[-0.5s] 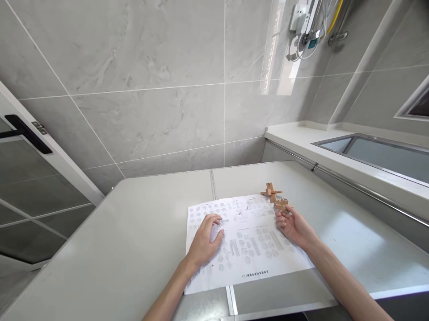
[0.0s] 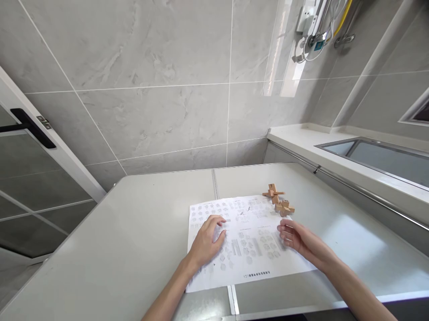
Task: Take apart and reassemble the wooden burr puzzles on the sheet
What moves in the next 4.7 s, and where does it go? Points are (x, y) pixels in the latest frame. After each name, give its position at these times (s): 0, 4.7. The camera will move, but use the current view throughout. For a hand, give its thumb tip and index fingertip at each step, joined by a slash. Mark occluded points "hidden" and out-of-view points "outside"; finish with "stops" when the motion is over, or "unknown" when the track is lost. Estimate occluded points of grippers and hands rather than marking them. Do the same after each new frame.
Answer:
left hand: (224, 232)/(228, 225) (233, 253)/(241, 257)
right hand: (281, 221)/(285, 227) (349, 276)/(349, 274)

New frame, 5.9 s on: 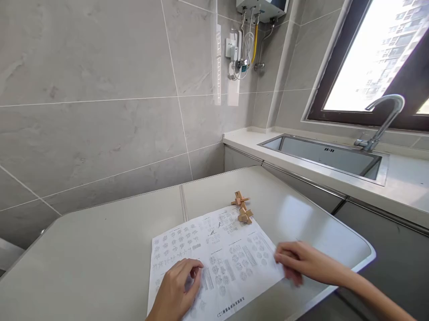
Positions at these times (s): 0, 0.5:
left hand: (198, 273)/(202, 272) (182, 246)/(177, 232)
right hand: (275, 259)/(284, 272) (252, 242)/(255, 252)

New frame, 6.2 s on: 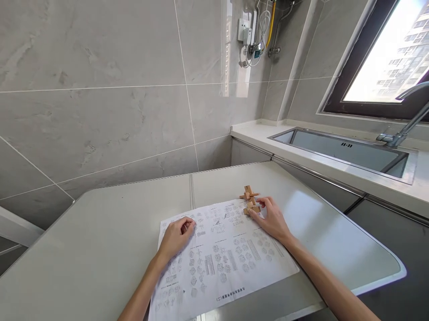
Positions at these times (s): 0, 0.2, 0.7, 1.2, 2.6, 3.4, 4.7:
light wooden block burr puzzle: (252, 208) (251, 209) (251, 208) (231, 216) (219, 226) (221, 228) (222, 232)
left hand: (196, 224)/(196, 230) (195, 223)/(195, 230) (199, 224)/(198, 230) (218, 221)/(214, 211) (225, 233)/(220, 221) (226, 240)/(220, 216) (234, 243)/(221, 221)
right hand: (251, 210)/(257, 205) (249, 214)/(252, 208) (247, 213)/(250, 208) (234, 210)/(235, 210) (224, 236)/(216, 232) (223, 236)/(222, 246) (226, 236)/(223, 237)

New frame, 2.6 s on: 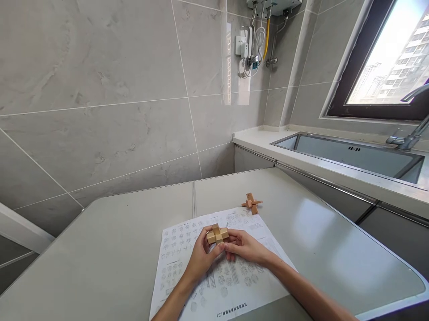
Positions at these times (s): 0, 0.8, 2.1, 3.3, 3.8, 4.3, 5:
light wooden block burr puzzle: (217, 235) (219, 237) (220, 241) (214, 238) (219, 241) (222, 243) (224, 234)
left hand: (225, 242)/(221, 230) (225, 249)/(220, 224) (234, 253)/(221, 229) (215, 232)/(217, 228) (222, 237)/(220, 229) stops
right hand: (223, 246)/(216, 241) (222, 245)/(222, 256) (226, 245)/(224, 246) (222, 259)/(218, 224) (224, 251)/(216, 231) (223, 255)/(216, 234) (225, 244)/(219, 230)

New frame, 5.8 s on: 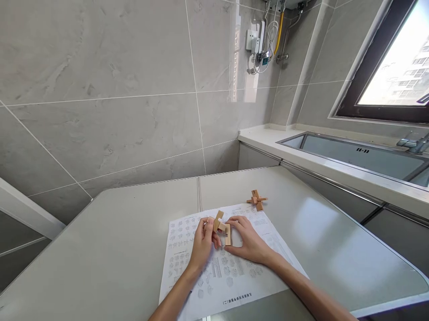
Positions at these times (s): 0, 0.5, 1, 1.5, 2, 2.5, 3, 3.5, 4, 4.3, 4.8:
light wooden block burr puzzle: (223, 227) (227, 233) (225, 235) (225, 236) (223, 238) (230, 238) (230, 238) (230, 239) (209, 223) (187, 217) (182, 218)
left hand: (214, 220)/(216, 226) (224, 226)/(225, 230) (223, 227)/(220, 233) (225, 228)/(221, 232) (212, 218)/(207, 227) (223, 227)/(224, 230) (226, 231)/(225, 230) (240, 253)/(230, 225) (216, 227)/(208, 211) (193, 217)/(183, 206) (190, 218)/(180, 210)
right hand: (228, 248)/(224, 228) (233, 225)/(229, 230) (229, 239)/(229, 240) (233, 240)/(234, 241) (232, 244)/(234, 246) (237, 224)/(244, 234) (233, 230)/(242, 232) (231, 228)/(229, 230) (230, 228)/(230, 232) (231, 232)/(230, 236) (231, 234)/(230, 236)

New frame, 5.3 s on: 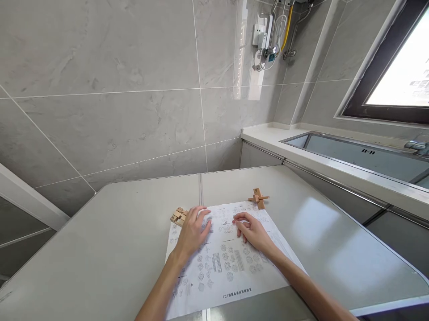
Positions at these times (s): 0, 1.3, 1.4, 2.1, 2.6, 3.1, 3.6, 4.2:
brown wooden cross puzzle with round peg: (258, 198) (256, 197) (254, 198) (235, 213) (226, 232) stops
left hand: (209, 221)/(213, 213) (213, 226)/(217, 224) (213, 226)/(217, 224) (216, 228)/(219, 222) (234, 257)/(223, 213) (235, 256)/(228, 219) stops
right hand: (236, 221)/(234, 220) (251, 208)/(250, 196) (249, 210)/(248, 198) (240, 214)/(248, 221) (232, 232)/(238, 232) (231, 232)/(231, 231) (231, 232)/(233, 233) (233, 227)/(233, 231)

